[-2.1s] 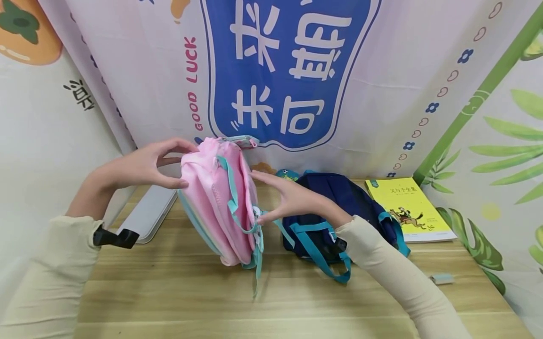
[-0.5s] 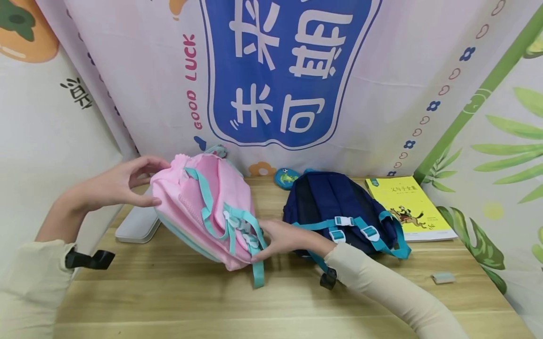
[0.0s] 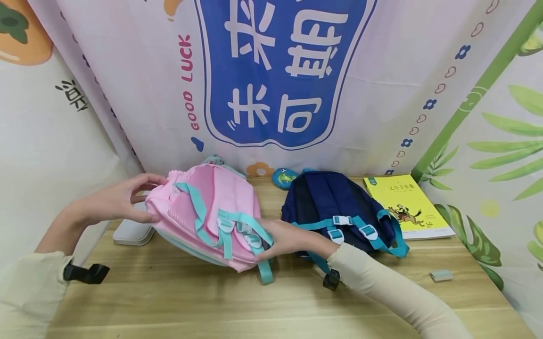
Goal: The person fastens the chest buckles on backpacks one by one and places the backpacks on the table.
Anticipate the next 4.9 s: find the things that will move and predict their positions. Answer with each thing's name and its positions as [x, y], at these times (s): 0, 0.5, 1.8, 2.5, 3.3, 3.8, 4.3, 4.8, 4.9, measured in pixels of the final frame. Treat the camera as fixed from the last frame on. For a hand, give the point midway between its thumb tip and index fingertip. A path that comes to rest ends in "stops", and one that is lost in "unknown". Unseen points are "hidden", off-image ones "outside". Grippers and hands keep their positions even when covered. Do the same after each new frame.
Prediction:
pink backpack with teal straps: [208, 215] [214, 218] [224, 222] stops
left hand: [158, 200] [160, 217] [163, 235] [218, 207] [230, 227] [228, 229] [228, 227] [218, 227] [216, 227]
right hand: [242, 239] [248, 239] stops

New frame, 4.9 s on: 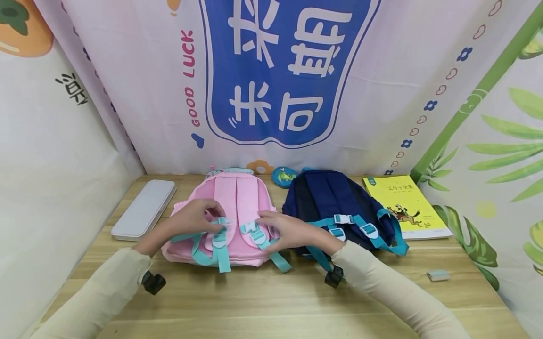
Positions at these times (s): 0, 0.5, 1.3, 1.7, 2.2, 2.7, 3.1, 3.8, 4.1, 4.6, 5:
right hand: [251, 236] [246, 235] [231, 234] [231, 235] [230, 234] [232, 232] [236, 227] [236, 224] stops

